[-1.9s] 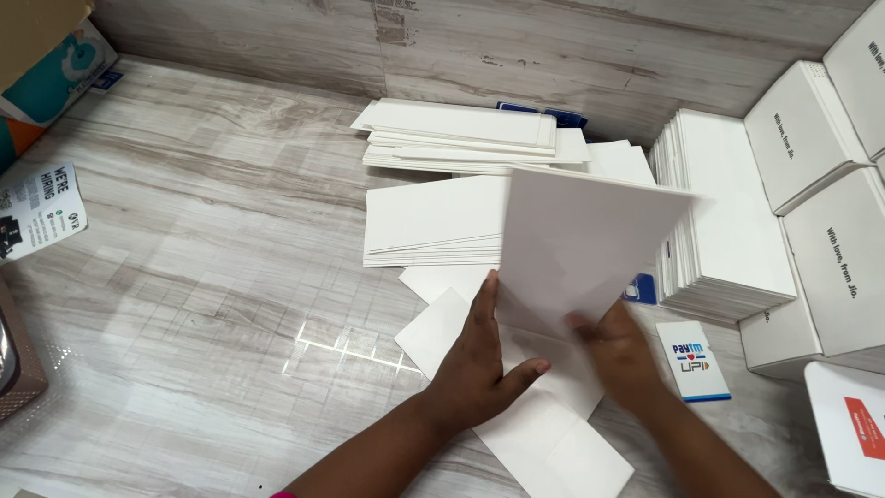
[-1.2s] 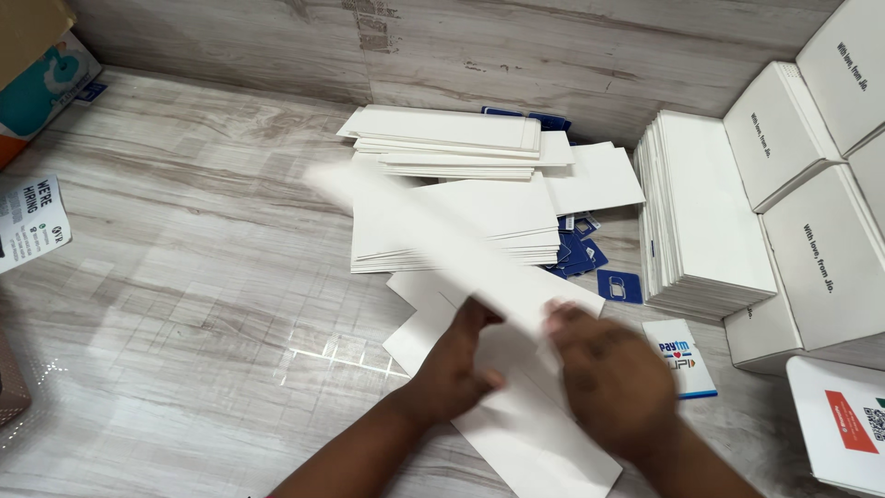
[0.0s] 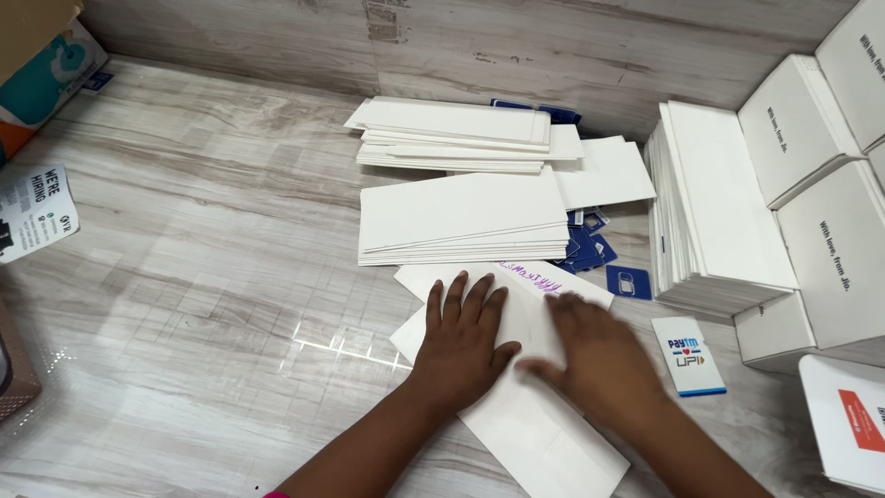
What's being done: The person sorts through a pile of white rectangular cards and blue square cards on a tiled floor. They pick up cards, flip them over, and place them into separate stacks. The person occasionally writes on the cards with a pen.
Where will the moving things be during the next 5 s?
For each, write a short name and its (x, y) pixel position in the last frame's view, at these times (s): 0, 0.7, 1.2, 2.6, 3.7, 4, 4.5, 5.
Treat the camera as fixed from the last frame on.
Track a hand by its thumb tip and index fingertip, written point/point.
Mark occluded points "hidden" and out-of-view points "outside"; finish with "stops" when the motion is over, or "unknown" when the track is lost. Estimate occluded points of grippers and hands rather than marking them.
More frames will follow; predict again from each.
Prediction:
bunch of white cards: (509, 404) (508, 408) (536, 418) (503, 418) (598, 292) (574, 302) (407, 253) (455, 268)
left hand: (516, 345)/(498, 289) (522, 353)/(493, 307) (551, 399)/(516, 335) (434, 382)/(389, 341) (541, 415)/(500, 287) (540, 392)/(481, 276) (440, 339)/(463, 248) (494, 390)/(514, 283)
right hand: (526, 357)/(556, 295) (507, 460)/(531, 358) (564, 459)/(563, 360) outside/(534, 375) (566, 339)/(574, 316) (546, 341)/(546, 319) (470, 434)/(473, 378) (485, 424)/(480, 412)

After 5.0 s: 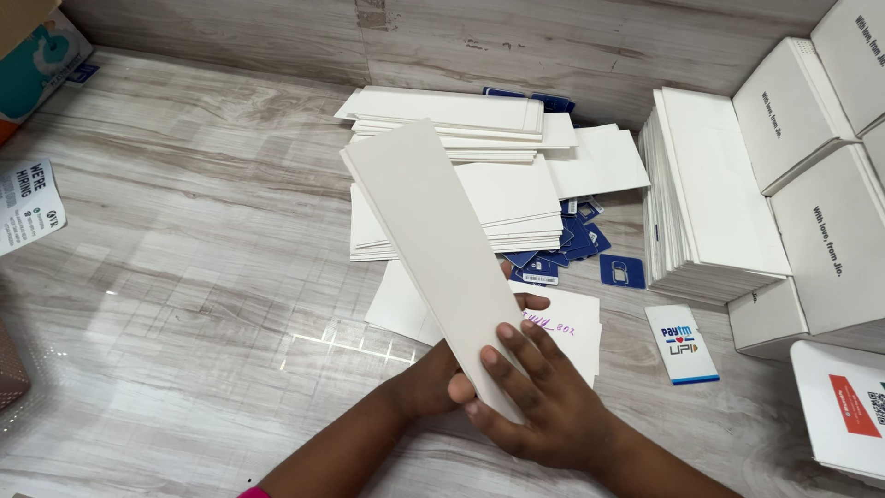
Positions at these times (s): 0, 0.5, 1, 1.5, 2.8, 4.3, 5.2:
bunch of white cards: (440, 256) (713, 173) stops
white cards with purple writing: (512, 318) (512, 318) (512, 318) (512, 318) (496, 319) (569, 252) (460, 243)
left hand: (481, 379)/(504, 271) (457, 293)/(455, 253) (430, 285)/(430, 252) (435, 286)/(431, 252) (426, 271)/(384, 226) (525, 387)/(466, 259) (514, 361)/(468, 238)
right hand: (476, 414)/(470, 401) (702, 264)/(674, 216) (685, 283)/(696, 230) (725, 268)/(744, 227) (534, 385)/(551, 287) (539, 337)/(569, 295) (488, 395)/(497, 319)

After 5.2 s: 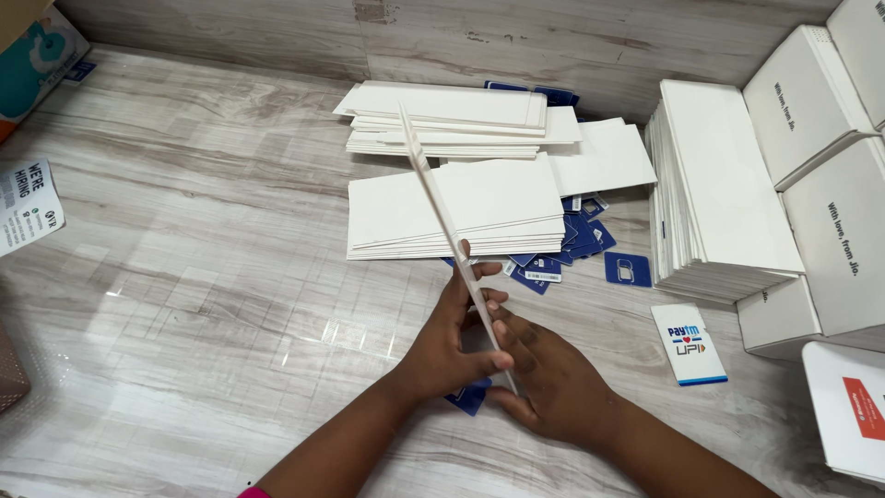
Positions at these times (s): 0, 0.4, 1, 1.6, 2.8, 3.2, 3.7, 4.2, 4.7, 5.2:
white cards with purple writing: (456, 249) (453, 257) (722, 168) (723, 174) (711, 171) stops
bunch of white cards: (456, 202) (456, 202) (456, 202) (456, 202) (456, 202) (421, 206) (470, 256) (518, 295) (526, 289) (615, 215)
left hand: (513, 367)/(467, 239) (467, 349)/(526, 307) (473, 340)/(521, 280) (477, 348)/(523, 283) (493, 303)/(502, 280) (494, 306)/(499, 287) (496, 308)/(500, 288) (484, 300)/(490, 286) (461, 281)/(404, 232) (516, 348)/(465, 250)
right hand: (488, 399)/(496, 323) (506, 384)/(509, 371) (721, 245)/(707, 222) (694, 263)/(706, 234) (559, 177)/(575, 131) (449, 257)/(459, 165) (495, 296)/(506, 219) (520, 349)/(561, 264) (522, 342)/(570, 256) (577, 283)/(598, 246)

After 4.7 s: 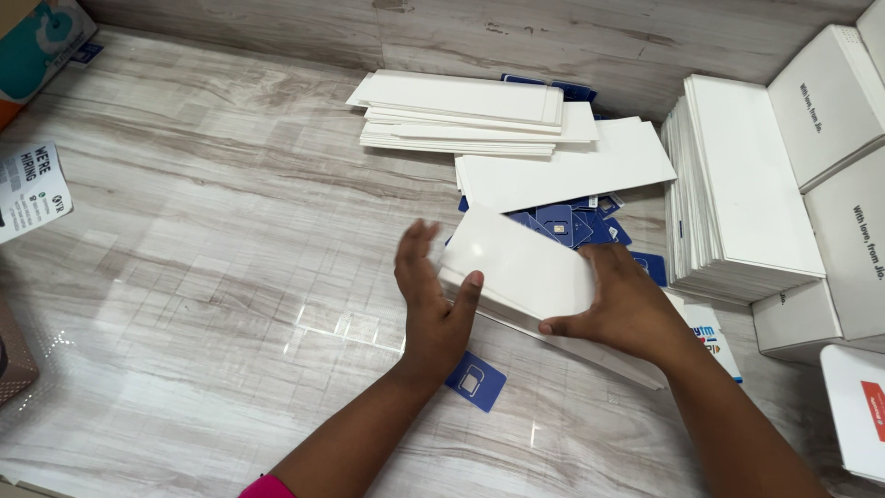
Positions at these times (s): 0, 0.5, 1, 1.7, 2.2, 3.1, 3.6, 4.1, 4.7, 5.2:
bunch of white cards: (553, 284) (646, 210) (578, 267) (446, 251) (705, 114) (794, 163) stops
bunch of white cards: hidden (587, 303) (587, 303) (587, 303) (587, 303) (587, 303) (574, 298) (583, 291) (686, 191) (556, 231)
left hand: (479, 275)/(423, 224) (535, 343)/(485, 243) (548, 371)/(484, 248) (416, 284)/(466, 243) (531, 376)/(505, 251) (522, 343)/(515, 284) (517, 339)/(511, 281) (523, 332)/(489, 249) (556, 377)/(486, 315) (535, 350)/(445, 243)
right hand: (538, 338)/(587, 253) (599, 280)/(620, 243) (544, 299)/(543, 285) (485, 364)/(460, 342) (651, 246)/(653, 230) (649, 259)/(696, 199) (559, 359)/(585, 266) (567, 349)/(593, 258) (639, 262)/(630, 245) (523, 334)/(510, 316)

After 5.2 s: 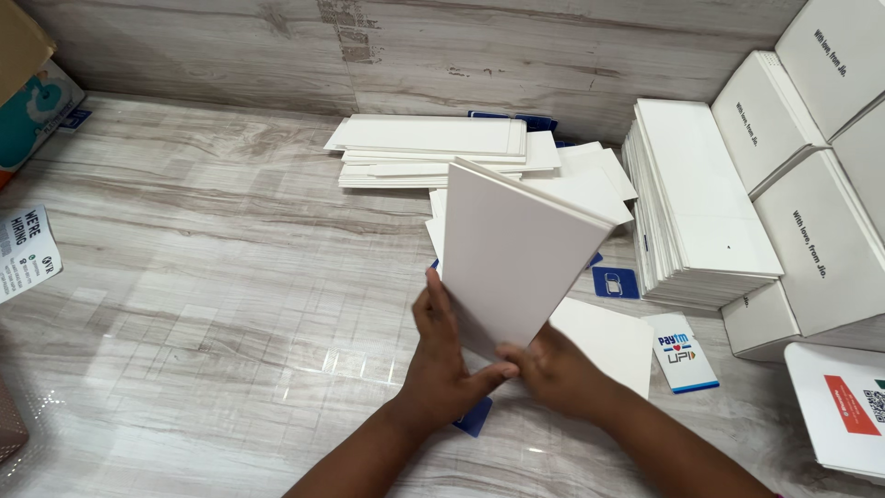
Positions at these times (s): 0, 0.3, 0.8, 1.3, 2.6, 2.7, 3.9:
bunch of white cards: (512, 260) (434, 284) (427, 270) (577, 184) (702, 183) stops
bunch of white cards: (588, 339) (588, 339) (588, 339) (588, 339) (588, 339) (588, 339) (545, 316)
left hand: (515, 372)/(422, 275) (463, 386)/(449, 277) (417, 309)/(492, 300) (519, 372)/(516, 327) (501, 359)/(483, 301) stops
right hand: (506, 357)/(492, 341) (466, 421)/(464, 315) (472, 386)/(456, 351) (571, 289)/(562, 262) (667, 225)/(669, 218) (664, 222)/(669, 217) (529, 375)/(545, 283)

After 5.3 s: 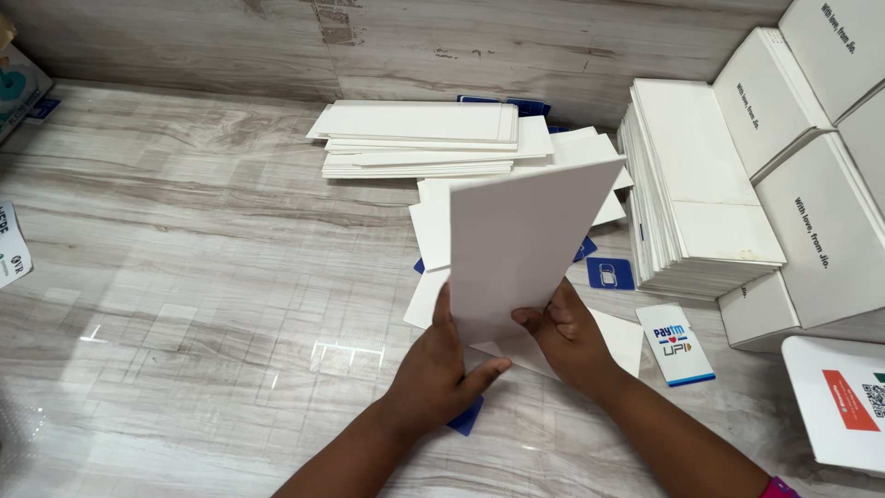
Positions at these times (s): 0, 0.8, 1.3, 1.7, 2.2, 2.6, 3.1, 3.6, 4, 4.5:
bunch of white cards: (519, 249) (417, 234) (552, 192) (700, 166) stops
bunch of white cards: (532, 346) (532, 346) (532, 346) (532, 346) (532, 346) (532, 346) (532, 346) (539, 325) (546, 333) (529, 330)
left hand: (508, 366)/(448, 277) (468, 322)/(439, 269) (497, 348)/(485, 293) (489, 346)/(464, 288) (488, 346)/(465, 286) (487, 346)/(464, 286) (487, 346)/(464, 287) (487, 346)/(436, 275) (486, 357)/(450, 271) (446, 315)/(429, 267)
right hand: (519, 317)/(518, 281) (486, 365)/(493, 299) (584, 273)/(565, 250) (715, 242)/(695, 198) (696, 273)/(707, 216) (677, 262)/(706, 214) (668, 253)/(702, 213) (514, 376)/(534, 284) (511, 386)/(534, 287) (500, 365)/(513, 281)

